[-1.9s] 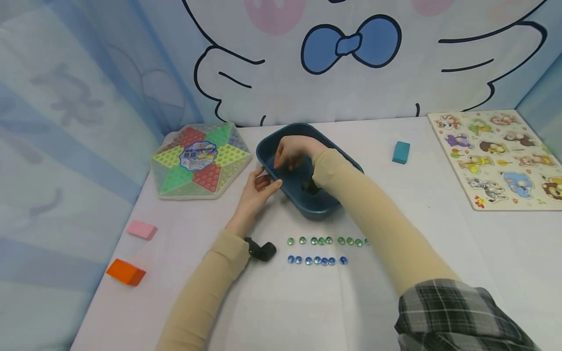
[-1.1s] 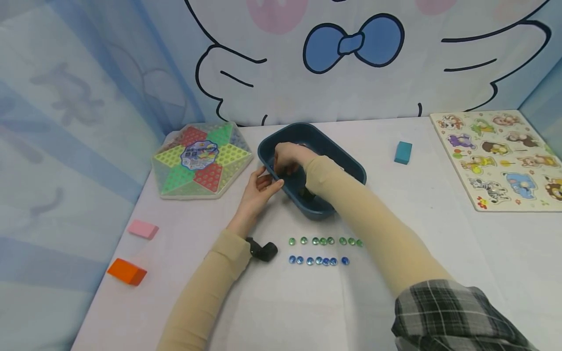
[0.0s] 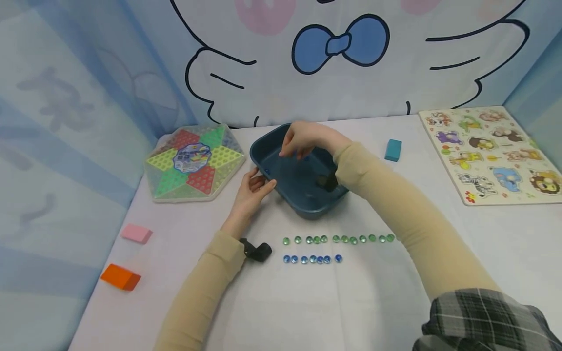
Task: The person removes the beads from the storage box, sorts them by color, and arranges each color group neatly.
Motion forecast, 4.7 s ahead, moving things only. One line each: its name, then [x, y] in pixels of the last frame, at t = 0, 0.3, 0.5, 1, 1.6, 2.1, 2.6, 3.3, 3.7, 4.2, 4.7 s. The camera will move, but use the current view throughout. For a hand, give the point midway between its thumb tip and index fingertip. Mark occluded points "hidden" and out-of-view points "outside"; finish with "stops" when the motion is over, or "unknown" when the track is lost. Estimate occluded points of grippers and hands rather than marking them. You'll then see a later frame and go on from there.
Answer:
light blue glass bead: [281, 155] [288, 149] [299, 148] [335, 178] [351, 239] [348, 256] stops
right hand: [284, 155] [290, 149] [300, 148] [337, 178] [352, 239] [349, 257] [347, 258] [347, 241] [313, 184] [279, 150] [271, 166]

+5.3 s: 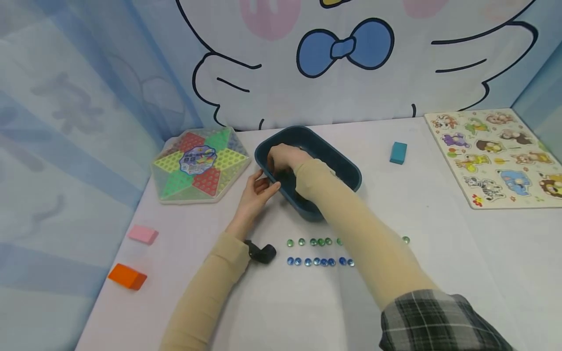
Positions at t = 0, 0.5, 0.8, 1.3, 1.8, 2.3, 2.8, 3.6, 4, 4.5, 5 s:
blue glass bead: hidden hidden [270, 167] [277, 156] [309, 161] [336, 197] [358, 241] [359, 260] stops
right hand: [273, 172] [272, 172] [273, 168] [279, 156] [310, 161] [337, 198] [359, 241] [360, 261] [359, 263] [358, 259] [331, 229]

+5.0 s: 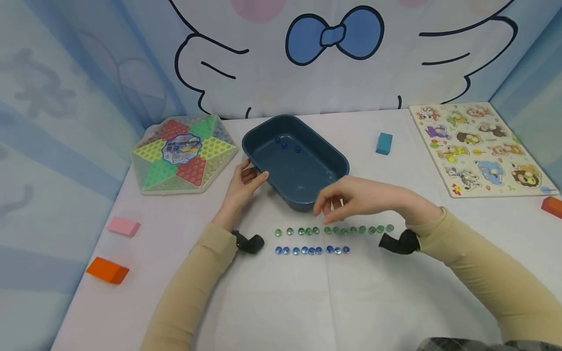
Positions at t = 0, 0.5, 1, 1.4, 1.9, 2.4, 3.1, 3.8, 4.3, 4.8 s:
blue glass bead: [297, 149] [297, 149] [297, 149] [297, 149] [296, 150] [296, 150] [290, 142] [336, 174] [363, 228] [359, 244]
right hand: [320, 220] [290, 152] [284, 138] [296, 150] [297, 148] [295, 148] [292, 143] [336, 178] [361, 230] [358, 246]

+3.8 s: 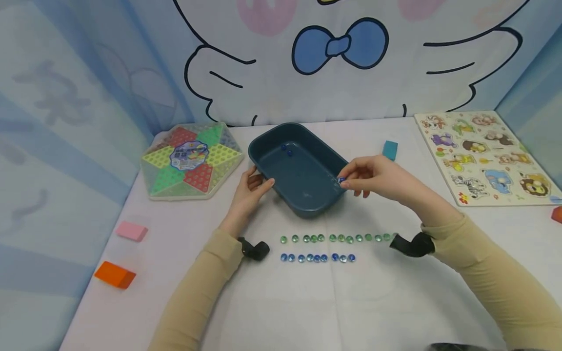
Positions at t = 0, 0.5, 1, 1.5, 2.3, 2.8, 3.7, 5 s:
blue glass bead: [341, 180] [368, 235] [364, 251] [363, 254] stops
right hand: [341, 184] [366, 236] [363, 253] [362, 255] [363, 253] [343, 205] [285, 144] [285, 138]

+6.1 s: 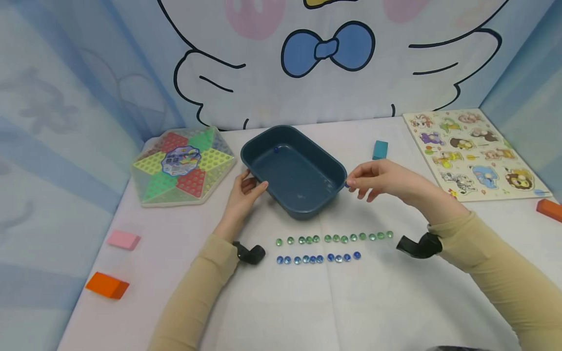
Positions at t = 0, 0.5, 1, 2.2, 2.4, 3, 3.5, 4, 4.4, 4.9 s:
blue glass bead: [349, 185] [367, 239] [366, 251] stops
blue glass bead: [277, 150] [277, 150] [277, 150] [277, 150] [277, 150] [277, 150] [276, 150] [276, 151] [276, 151] [271, 135]
right hand: [348, 184] [366, 238] [366, 251] [357, 221] [331, 176] [277, 133] [278, 148] [278, 152] [278, 151] [273, 136]

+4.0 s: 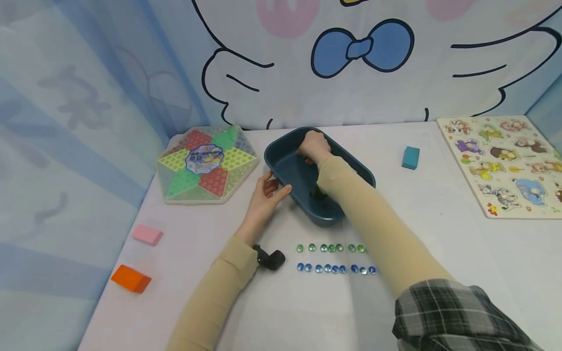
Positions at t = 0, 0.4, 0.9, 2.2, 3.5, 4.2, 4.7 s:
blue glass bead: [300, 152] [300, 153] [296, 136] [376, 175] [409, 265] stops
right hand: [302, 154] [301, 153] [298, 138] [375, 174] [407, 264] stops

